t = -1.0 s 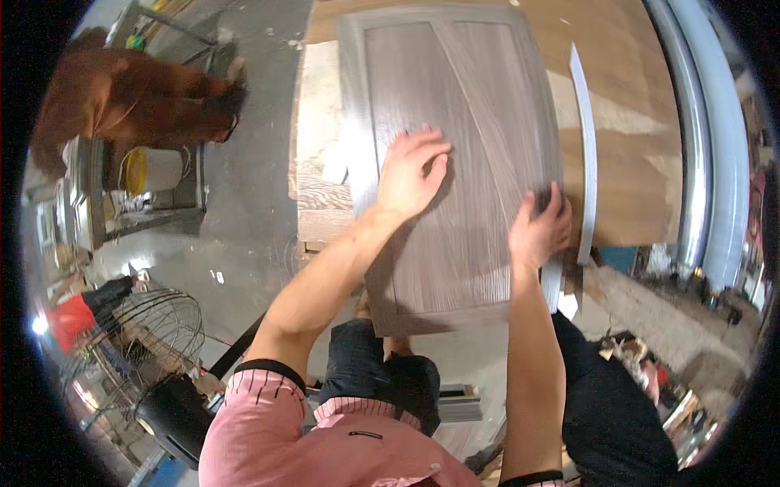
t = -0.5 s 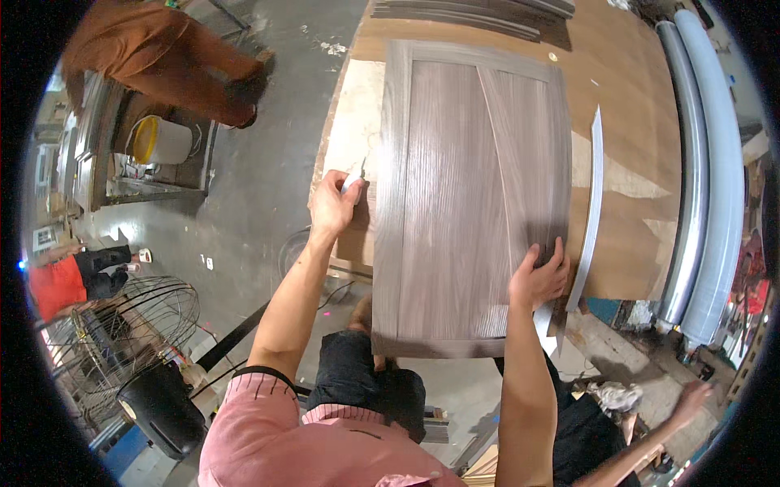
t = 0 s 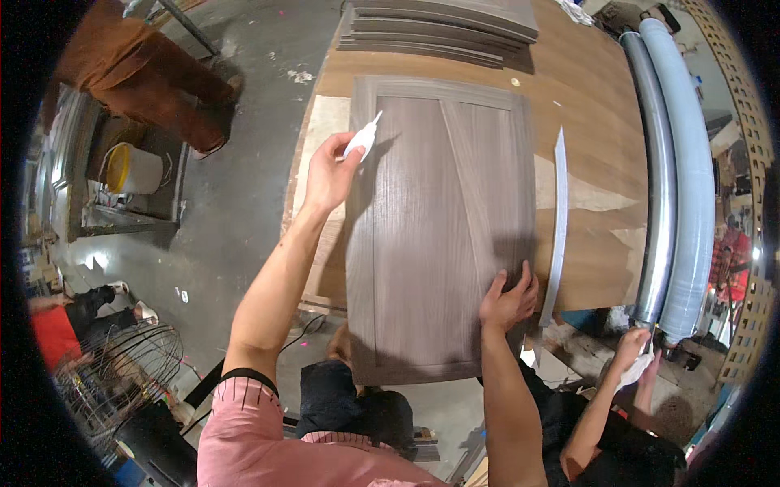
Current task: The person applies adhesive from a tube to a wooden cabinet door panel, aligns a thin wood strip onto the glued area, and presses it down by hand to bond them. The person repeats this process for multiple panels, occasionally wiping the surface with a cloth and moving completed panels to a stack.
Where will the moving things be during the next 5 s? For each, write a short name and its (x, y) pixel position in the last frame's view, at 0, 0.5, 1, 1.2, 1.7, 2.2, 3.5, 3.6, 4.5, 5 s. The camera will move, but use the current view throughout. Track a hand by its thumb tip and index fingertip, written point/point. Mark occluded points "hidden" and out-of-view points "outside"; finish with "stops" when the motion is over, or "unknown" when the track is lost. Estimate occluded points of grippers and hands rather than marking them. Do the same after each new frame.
white glue bottle: (362, 140) (419, 122) (426, 119) (420, 116) (427, 125) (387, 298) (369, 290) (326, 237) (331, 210) (331, 210)
gray wooden cabinet door panel: (439, 222) (437, 224) (439, 227) (433, 226) (442, 223) (434, 232) (427, 246) (423, 244) (428, 260) (427, 261)
left hand: (360, 148)/(357, 137) (415, 124)/(408, 118) (423, 123)/(416, 114) (418, 120)/(411, 113) (425, 130)/(417, 128) (378, 302)/(386, 294) (354, 292)/(358, 281) (322, 245)/(322, 234) (386, 352)/(392, 343) (380, 358)/(390, 344)

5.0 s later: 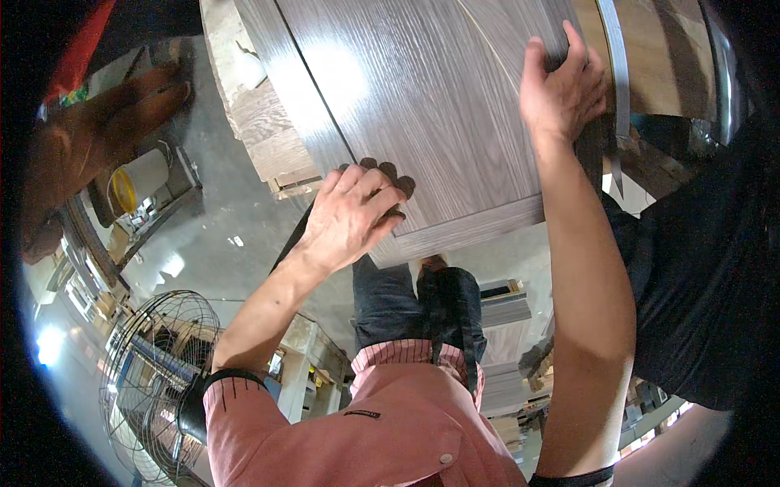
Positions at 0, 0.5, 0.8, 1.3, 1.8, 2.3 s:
gray wooden cabinet door panel: (421, 71) (421, 73) (421, 65) (421, 31) (416, 18) (419, 16)
thin pointed wood strip: (618, 55) (618, 55) (618, 55) outside (609, 36) (372, 130)
left hand: (396, 224)/(401, 200) (367, 169)/(367, 157) (268, 162)/(276, 153) (345, 156)/(310, 141) (350, 155)/(295, 131) (395, 143)/(428, 125)

